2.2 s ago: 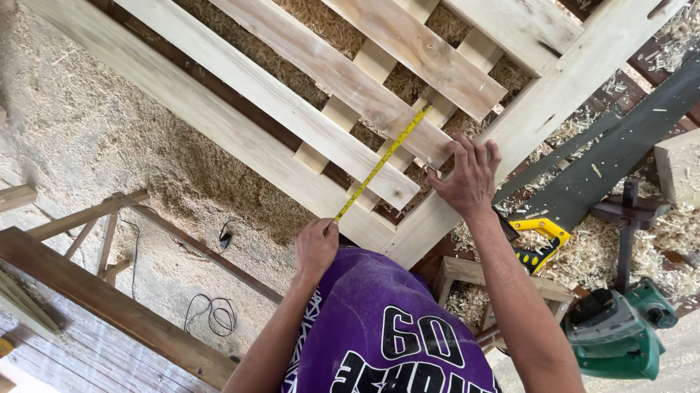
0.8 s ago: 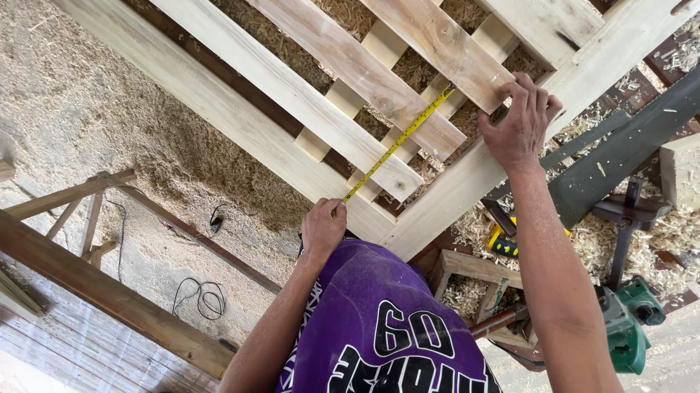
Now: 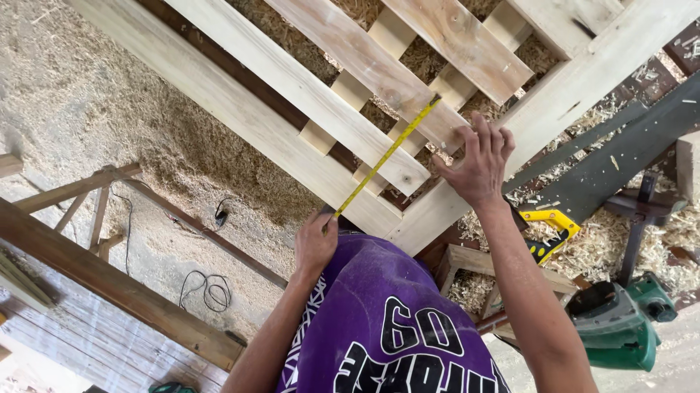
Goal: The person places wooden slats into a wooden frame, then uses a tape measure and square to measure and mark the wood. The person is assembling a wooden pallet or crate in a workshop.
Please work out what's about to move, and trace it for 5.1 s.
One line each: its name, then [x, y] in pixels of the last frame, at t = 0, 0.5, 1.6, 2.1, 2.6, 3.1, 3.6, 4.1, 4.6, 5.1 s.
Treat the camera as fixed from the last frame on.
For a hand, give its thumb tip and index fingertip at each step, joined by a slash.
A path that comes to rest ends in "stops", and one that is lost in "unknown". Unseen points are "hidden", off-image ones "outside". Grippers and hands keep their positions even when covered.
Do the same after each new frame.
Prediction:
yellow tape measure: [370, 176] [375, 171] [387, 164] [386, 165] [383, 166] [415, 126] [431, 127] [419, 140] [337, 205] [348, 187]
pale whitish wooden slat: [290, 83] [290, 83] [290, 83] [290, 83] [290, 83] [290, 83] [290, 83] [290, 83] [290, 83] [280, 108]
pinkish-grey wooden slat: [363, 60] [372, 63] [372, 67] [371, 66] [362, 60] [340, 48] [345, 42] [339, 51] [370, 64] [388, 77]
left hand: [335, 216]/[333, 215] [338, 211]/[338, 211] [351, 202]/[350, 201] [351, 202]/[350, 202] [347, 207]/[345, 204] [379, 168]/[379, 169] [395, 167]/[394, 170] [386, 177]/[385, 177] [301, 242]/[302, 241] [312, 224]/[314, 221]
right hand: [439, 160]/[464, 132] [444, 153]/[462, 132] [443, 153]/[463, 132] [442, 154]/[463, 132] [443, 154]/[464, 131] [444, 158]/[462, 131] [445, 159]/[465, 130] [441, 158]/[460, 132] [435, 161]/[456, 132] [402, 188]/[418, 162]

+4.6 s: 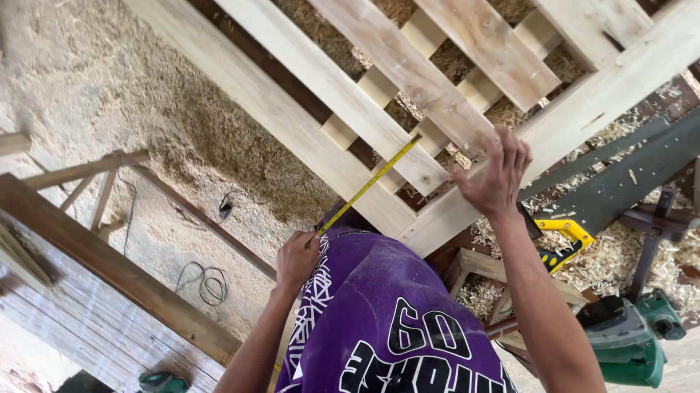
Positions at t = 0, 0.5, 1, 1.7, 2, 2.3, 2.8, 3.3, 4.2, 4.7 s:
yellow tape measure: [352, 201] [365, 184] [358, 185] [336, 209] [335, 210] [336, 209] [336, 208] [333, 211] [318, 217] [365, 182]
pale whitish wooden slat: [326, 81] [330, 100] [332, 107] [319, 111] [321, 114] [319, 113] [319, 111] [324, 93] stops
pinkish-grey wooden slat: [402, 63] [420, 78] [420, 78] [420, 78] [420, 78] [420, 78] [420, 78] [425, 75] stops
left hand: [315, 236]/[316, 236] [328, 219]/[329, 216] [320, 219]/[321, 217] [296, 243]/[300, 242] [296, 241]/[300, 240] [295, 241]/[299, 240] [297, 240]/[300, 239] [295, 240]/[297, 237] [288, 245]/[289, 242] [325, 213]/[325, 212]
right hand: [456, 163]/[482, 136] [420, 188]/[439, 163] [423, 183]/[439, 160] [420, 181]/[437, 158] [420, 181]/[436, 159] [420, 183]/[437, 161] [420, 181]/[438, 160] [471, 149]/[498, 122] [471, 146]/[493, 123] [463, 146]/[488, 132]

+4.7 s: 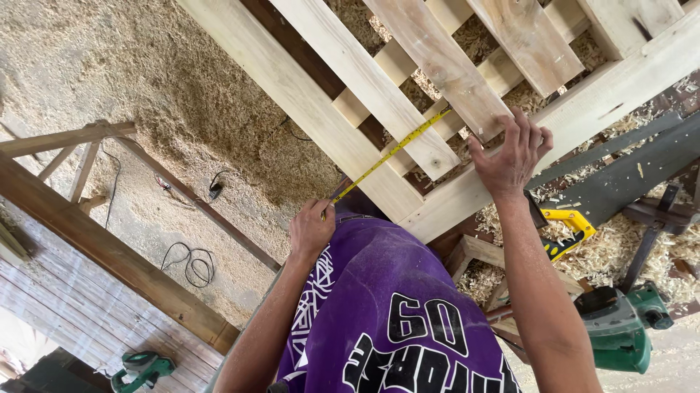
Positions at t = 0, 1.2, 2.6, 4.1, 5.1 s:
yellow tape measure: [370, 171] [407, 147] [406, 137] [415, 145] [283, 121]
pinkish-grey wooden slat: [440, 55] outside stops
tan-streaked wooden slat: [525, 38] [494, 20] [499, 11] outside outside
left hand: [329, 204]/[328, 203] [368, 183]/[365, 182] [365, 177]/[363, 176] [405, 156]/[389, 141] [289, 140]/[300, 102]
right hand: [473, 135]/[501, 121] [530, 105]/[559, 76] [524, 111]/[558, 81] [515, 108]/[557, 76] unknown

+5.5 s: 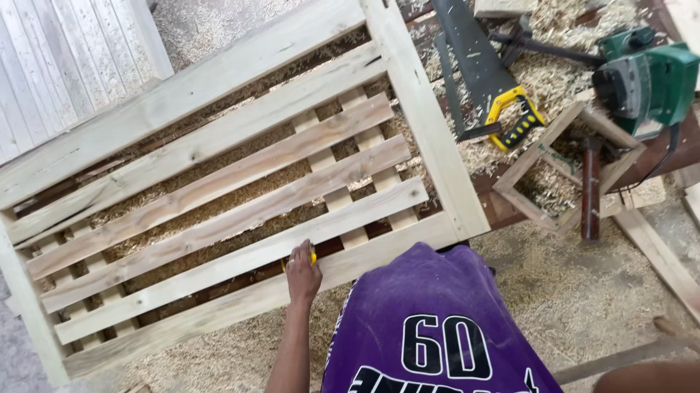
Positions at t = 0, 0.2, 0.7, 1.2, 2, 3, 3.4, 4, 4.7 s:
yellow tape measure: [310, 257] [309, 266] [319, 271] [370, 256] [356, 256] [359, 260] [357, 262] stops
metal try square with black handle: [453, 104] [453, 104] [454, 124] [473, 155] [433, 174] [412, 169] stops
left hand: [314, 267]/[306, 244] [313, 273]/[311, 251] [328, 275]/[315, 255] [382, 261]/[363, 241] [366, 260]/[352, 245] [369, 265]/[355, 250] [367, 266]/[352, 252] [364, 266]/[349, 253] [362, 264]/[347, 251]
right hand: [664, 222]/[663, 219] [534, 171]/[527, 168] [469, 156]/[464, 148] [470, 211]/[470, 202] [453, 224]/[447, 211] [443, 210]/[432, 201] [445, 209]/[433, 199] [438, 212]/[432, 200] [436, 209]/[430, 199]

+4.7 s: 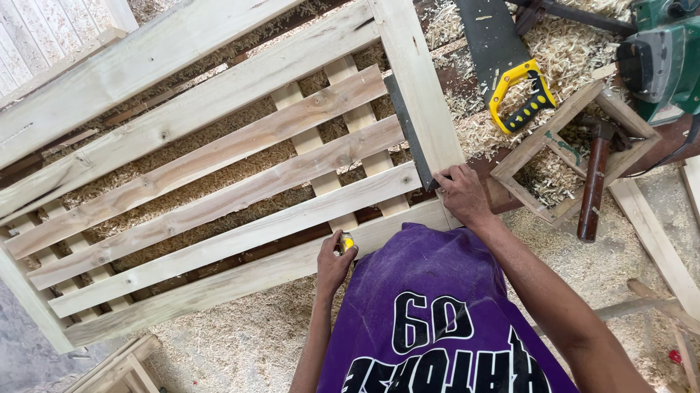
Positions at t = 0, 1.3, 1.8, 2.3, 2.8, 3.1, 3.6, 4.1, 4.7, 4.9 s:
yellow tape measure: [346, 243] [343, 238] [338, 238] stops
metal try square with black handle: [411, 142] [400, 148] [394, 143] [396, 148] [392, 146] [390, 147] [389, 146] [389, 147] [386, 148] [392, 144]
orange pencil: hidden [427, 201] [417, 185] hidden hidden hidden hidden hidden hidden [422, 186]
left hand: [356, 247]/[340, 231] [354, 242]/[337, 221] [349, 242]/[331, 224] stops
right hand: [442, 188]/[435, 176] [411, 191]/[407, 182] [405, 182]/[404, 189] [408, 187]/[406, 192] [405, 188]/[403, 195] [404, 185]/[404, 192] [404, 184]/[403, 191] [403, 184]/[402, 191] [399, 185]/[398, 192] [413, 182]/[414, 182]

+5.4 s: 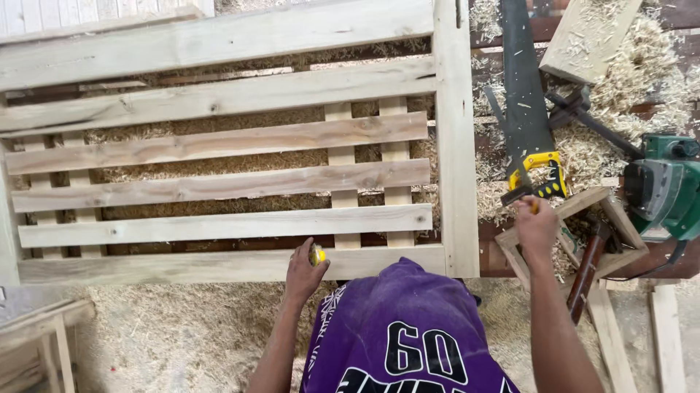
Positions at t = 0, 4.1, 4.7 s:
yellow tape measure: [317, 255] [169, 321] [219, 355]
orange pencil: [534, 205] hidden [317, 387]
left hand: [327, 262]/[310, 239] [164, 331]/[177, 311] [215, 364]/[233, 343]
right hand: [519, 203]/[521, 200] [247, 377]/[261, 373] [305, 379]/[312, 372]

